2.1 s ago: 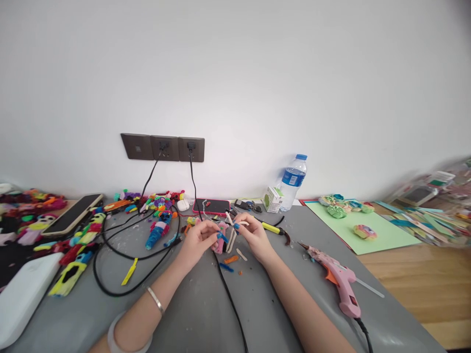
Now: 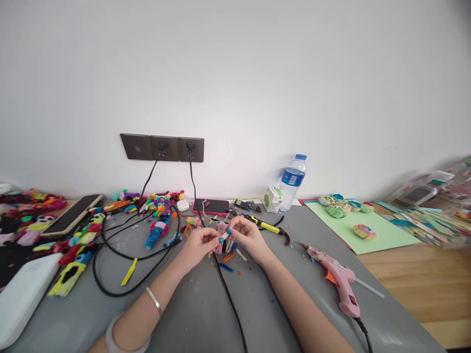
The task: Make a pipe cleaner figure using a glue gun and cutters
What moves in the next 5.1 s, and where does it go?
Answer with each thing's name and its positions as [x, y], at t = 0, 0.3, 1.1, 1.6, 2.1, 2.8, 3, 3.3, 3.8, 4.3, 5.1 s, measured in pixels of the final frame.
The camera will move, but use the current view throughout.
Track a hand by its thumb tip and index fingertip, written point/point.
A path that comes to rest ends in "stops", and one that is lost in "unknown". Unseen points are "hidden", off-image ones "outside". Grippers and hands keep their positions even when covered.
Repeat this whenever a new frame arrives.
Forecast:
pink hot glue gun: [337, 274] [337, 274] [337, 274] [335, 272] [357, 260] [251, 217] [248, 221] [246, 221] [245, 222] [245, 222] [254, 215]
short cream pipe cleaner piece: [224, 235] [225, 236] [220, 228] [218, 229] [217, 227] [207, 214] stops
left hand: [225, 239]/[223, 243] [225, 238]/[224, 237] [217, 233]/[216, 230] [215, 231]/[216, 228] [214, 230]/[214, 226] [204, 219]/[206, 216] stops
right hand: [228, 229]/[230, 230] [226, 231]/[229, 231] [243, 217]/[240, 217] [336, 270]/[353, 292] [333, 269]/[337, 277] [253, 224]/[244, 234] [250, 231]/[245, 244] [249, 231]/[246, 244] [248, 231]/[245, 243] [248, 231]/[244, 241] [253, 226]/[246, 234]

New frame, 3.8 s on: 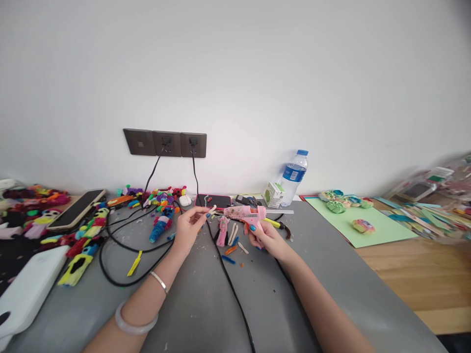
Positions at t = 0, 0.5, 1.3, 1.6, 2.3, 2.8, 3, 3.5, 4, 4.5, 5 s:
pink hot glue gun: [247, 216] [247, 216] [255, 209] [278, 202] [328, 251] stops
short cream pipe cleaner piece: [211, 211] [211, 211] [210, 209] [211, 208] [215, 212] [217, 213] [219, 215] [221, 217] stops
left hand: [206, 214]/[209, 212] [206, 214]/[208, 213] [206, 214]/[208, 211] [207, 214]/[209, 210] [212, 217]/[212, 216] [213, 218]/[214, 217] [213, 218]/[215, 218] [216, 218]/[217, 218] [216, 219]/[217, 219] [217, 223]/[218, 219] [215, 223]/[216, 221]
right hand: [250, 224]/[247, 236] [250, 224]/[246, 235] [255, 219]/[248, 228] [280, 207]/[261, 212] [324, 246]/[326, 269] [300, 223]/[300, 234] [243, 209]/[236, 210] [239, 201]/[234, 205] [230, 211]/[227, 212] [229, 211]/[228, 215] [228, 214]/[228, 218]

